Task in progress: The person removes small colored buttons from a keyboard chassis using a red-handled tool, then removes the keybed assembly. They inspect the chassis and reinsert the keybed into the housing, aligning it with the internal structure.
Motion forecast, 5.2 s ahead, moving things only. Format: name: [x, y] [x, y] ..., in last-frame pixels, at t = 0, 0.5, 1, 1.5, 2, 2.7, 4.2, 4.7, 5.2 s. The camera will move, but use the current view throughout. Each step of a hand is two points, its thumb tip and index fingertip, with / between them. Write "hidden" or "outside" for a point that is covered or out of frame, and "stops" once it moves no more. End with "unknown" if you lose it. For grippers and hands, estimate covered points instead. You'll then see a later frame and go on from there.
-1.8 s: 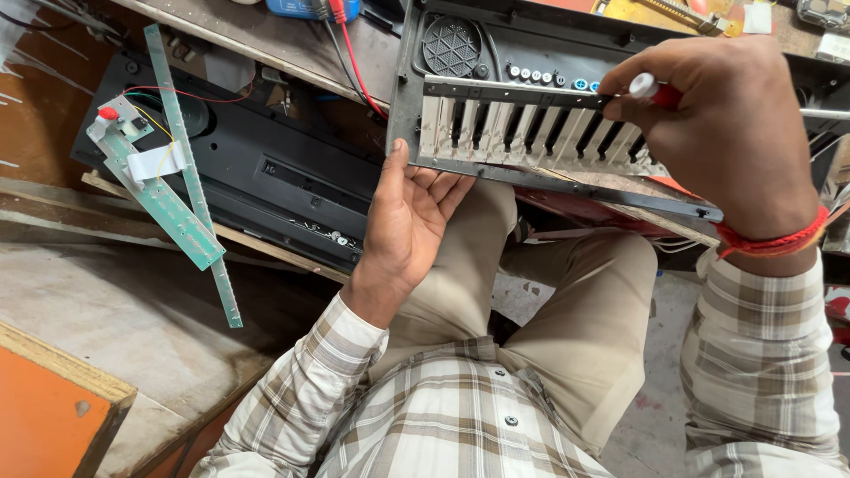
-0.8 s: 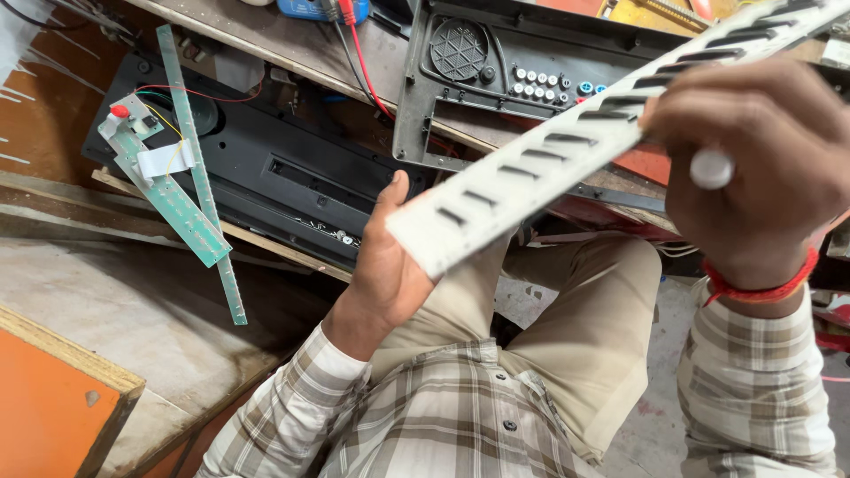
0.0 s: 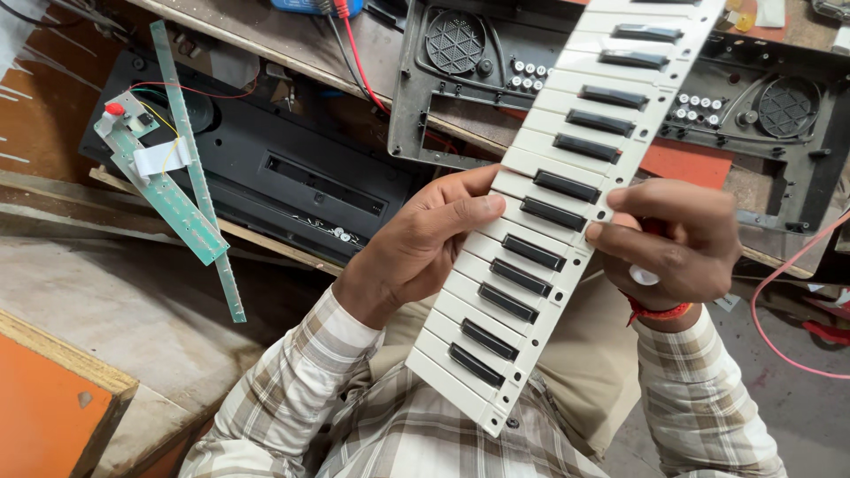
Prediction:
piano keybed assembly: [584, 166] [552, 145] [515, 124] [527, 127] [515, 144] [518, 143] [489, 175] [473, 163] [474, 162]
red screwdriver with white cap: [644, 274] [639, 252] [642, 188] [628, 209] [639, 205] [643, 203] [633, 171] [605, 297] [559, 294]
left hand: [496, 200]/[543, 182] [487, 195]/[524, 160] [479, 180]/[504, 143] [491, 203]/[514, 168] [500, 229]/[513, 189] [499, 233]/[514, 192] [470, 170]/[515, 148] [428, 161]/[468, 123] [405, 156]/[452, 138]
right hand: [586, 222]/[597, 226] [597, 206]/[591, 198] [583, 163]/[588, 144] [573, 210]/[565, 192] [593, 214]/[583, 195] [597, 214]/[584, 196] [583, 183]/[584, 157] [567, 256]/[573, 230] [541, 257]/[538, 229]

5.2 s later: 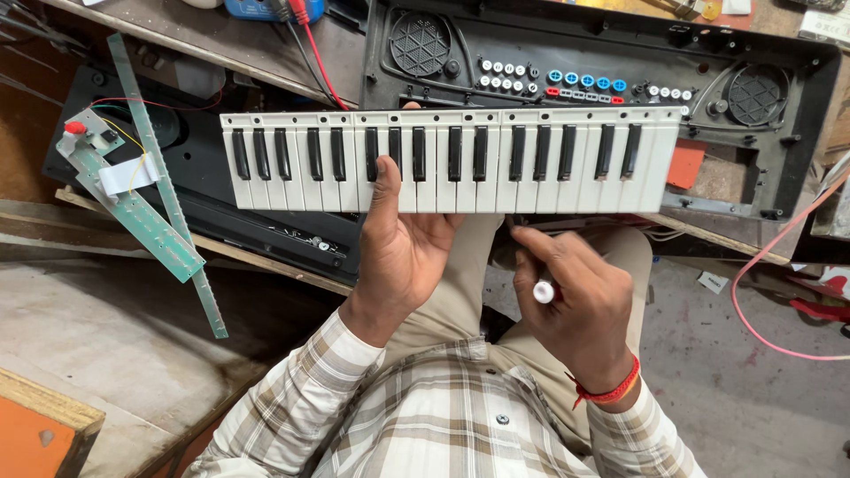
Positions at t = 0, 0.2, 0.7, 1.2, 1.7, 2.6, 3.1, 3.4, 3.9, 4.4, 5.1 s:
piano keybed assembly: [452, 162] [444, 162] [439, 167] [452, 182] [423, 196] [235, 200] [230, 180] [232, 179] [237, 169] stops
red screwdriver with white cap: [543, 291] [543, 287] [527, 297] [558, 277] [586, 247] [573, 323] [556, 327] stops
left hand: [381, 160]/[429, 139] [391, 167]/[432, 128] [395, 169]/[425, 117] [421, 193]/[472, 152] [401, 207]/[428, 158] [199, 199]/[218, 164] [236, 210]/[183, 164] [225, 199]/[184, 171] [212, 201]/[159, 191] [216, 201]/[151, 187] [214, 199]/[141, 176]
right hand: [524, 254]/[519, 227] [536, 244]/[526, 210] [521, 256]/[500, 213] [562, 240]/[539, 206] [543, 213]/[547, 191] [517, 270]/[527, 263] [503, 280]/[509, 276] [495, 282]/[501, 281] [496, 286]/[504, 282] [498, 284]/[503, 280] [503, 279]/[511, 272]

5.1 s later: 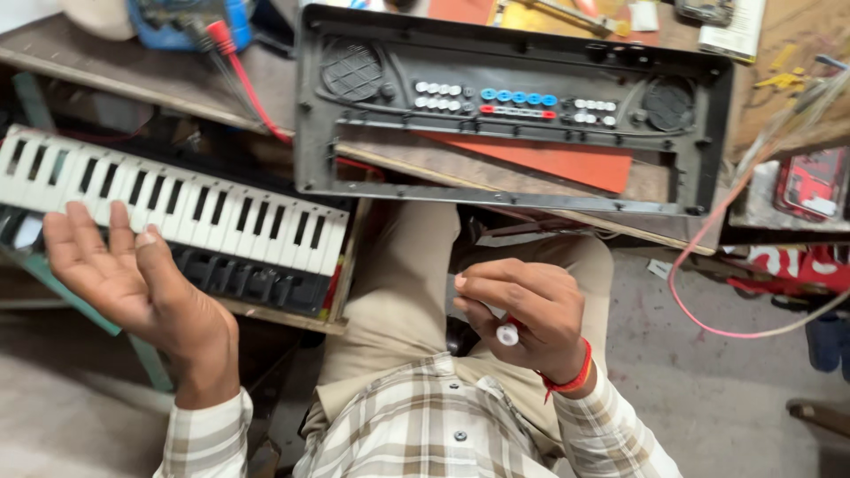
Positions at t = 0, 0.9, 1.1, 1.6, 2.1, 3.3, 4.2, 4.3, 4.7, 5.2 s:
black keyboard chassis: [518, 113] [504, 119] [504, 120] [504, 121] [504, 120] [510, 119] [530, 123] [537, 126] [519, 108] [485, 178]
red screwdriver with white cap: [509, 332] [571, 256] [571, 254] [569, 250] [570, 247] [572, 244] [665, 229] [687, 218] [714, 139] [640, 85]
left hand: [150, 236]/[62, 219] [407, 220]/[419, 195] [403, 222]/[416, 199] [405, 221]/[418, 198] [408, 219]/[419, 198] [419, 212]/[425, 194] [317, 274]/[229, 124] [313, 248]/[242, 117] [233, 197]/[210, 158] [173, 210]/[190, 177]
right hand: [461, 291]/[467, 284] [545, 229]/[554, 210] [546, 226]/[552, 209] [563, 235]/[553, 209] [557, 229]/[551, 210] [555, 217]/[556, 204] [633, 166]/[645, 166] [651, 149]/[661, 146] [661, 81]/[670, 69] [605, 50]/[597, 34]

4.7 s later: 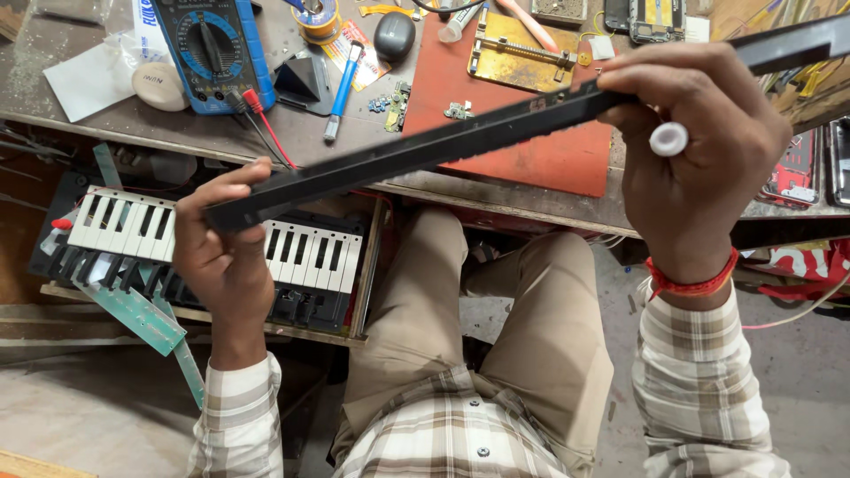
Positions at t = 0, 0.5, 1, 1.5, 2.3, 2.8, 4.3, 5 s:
black keyboard chassis: [491, 130] [472, 192] [475, 185] [477, 187] [473, 190] [469, 193] [465, 197] [479, 192]
red screwdriver with white cap: [668, 139] [599, 102] [597, 64] [692, 151] [661, 230] [496, 267] [443, 283] [476, 283]
left hand: [262, 229]/[243, 199] [213, 242]/[227, 217] [247, 199]/[269, 193] [241, 194]/[264, 188] [229, 194]/[257, 204] [223, 194]/[253, 207] [235, 199]/[259, 201] [241, 199]/[264, 195]
right hand: [615, 96]/[617, 86] [565, 77]/[554, 66] [564, 48]/[548, 40] [649, 107]/[639, 110] [622, 192]/[612, 187] [477, 267]/[472, 258] [426, 286]/[429, 275] [446, 278]/[454, 275]

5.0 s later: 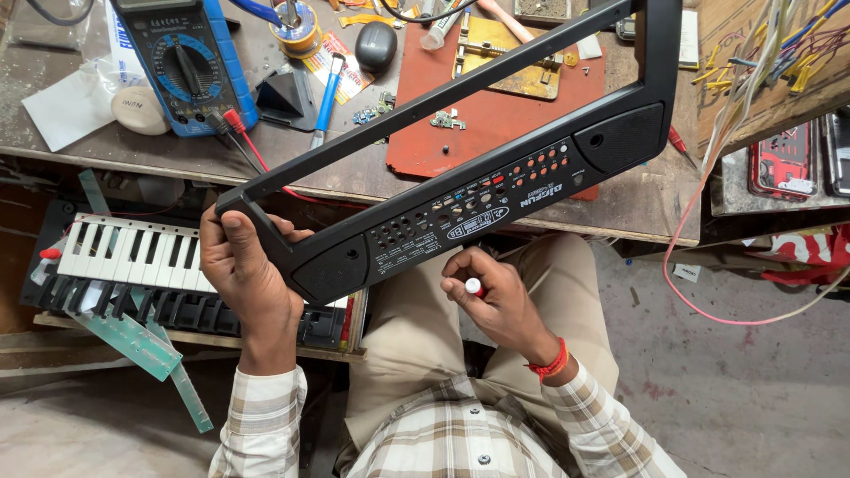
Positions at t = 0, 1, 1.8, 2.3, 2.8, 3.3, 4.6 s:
black keyboard chassis: [471, 197] [483, 139] [484, 143] [483, 143] [499, 146] [503, 156] [426, 163]
red screwdriver with white cap: [474, 287] [552, 138] [617, 153] [626, 153] [638, 186] [648, 198] [674, 197]
left hand: [231, 218]/[254, 211] [265, 160]/[289, 164] [264, 171]/[287, 175] [258, 175]/[285, 186] [262, 176]/[292, 184] [251, 194]/[283, 197] [161, 318]/[116, 280]
right hand: [443, 283]/[452, 280] [524, 120]/[531, 112] [578, 145]/[595, 133] [591, 134]/[597, 132] [601, 157]/[615, 148] [603, 167]/[622, 137] [642, 168]/[646, 142]

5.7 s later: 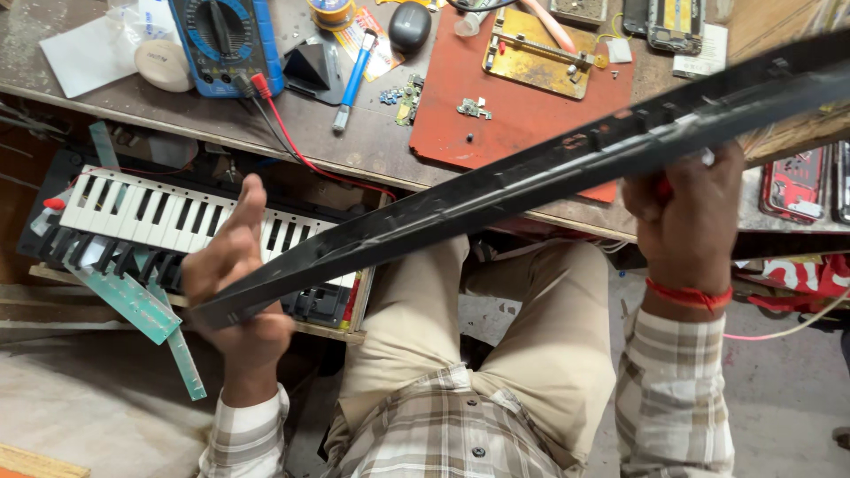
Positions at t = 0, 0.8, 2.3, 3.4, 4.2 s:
black keyboard chassis: [518, 189] [435, 133] [460, 148] [456, 163] [458, 163]
red screwdriver with white cap: [667, 186] [602, 96] hidden hidden hidden
small blue button: [580, 170] [580, 170] [553, 162] hidden [592, 152]
left hand: [266, 319]/[242, 231] [157, 268]/[211, 264] [181, 258]/[230, 254] [171, 255]/[224, 257] [172, 255]/[224, 255]
right hand: [672, 141]/[657, 135] [598, 104]/[610, 93] [562, 168]/[544, 158] [551, 149]/[560, 138] [554, 166]/[560, 156]

